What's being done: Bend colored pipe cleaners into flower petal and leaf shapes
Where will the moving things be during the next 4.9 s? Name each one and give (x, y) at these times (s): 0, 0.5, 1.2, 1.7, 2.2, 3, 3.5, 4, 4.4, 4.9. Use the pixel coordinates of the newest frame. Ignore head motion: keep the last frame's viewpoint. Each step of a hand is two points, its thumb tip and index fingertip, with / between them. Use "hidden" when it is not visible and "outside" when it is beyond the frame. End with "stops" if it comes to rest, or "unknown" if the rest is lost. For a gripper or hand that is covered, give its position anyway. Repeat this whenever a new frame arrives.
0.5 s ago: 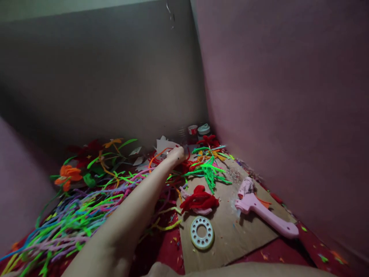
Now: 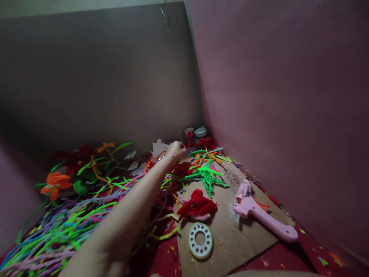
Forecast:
red pipe cleaner: (187, 146) (147, 122) (145, 217) (143, 214) (123, 226) (121, 222) (122, 236) (128, 231) (135, 222) (128, 222)
left hand: (186, 150)/(186, 151) (141, 111)/(138, 110) (133, 219)/(142, 218) (133, 221)/(144, 206) (135, 218)/(144, 221) (136, 224)/(143, 229) (108, 210)/(115, 210) (77, 204)/(85, 201) (143, 230)/(144, 235) (135, 224)/(131, 231)
right hand: (198, 220)/(194, 233) outside (152, 206)/(152, 205) (143, 233)/(149, 232) (141, 237)/(142, 235) (141, 240)/(144, 238) (134, 261)/(144, 256) (133, 260)/(147, 253) (137, 248)/(145, 244) (134, 255)/(143, 260)

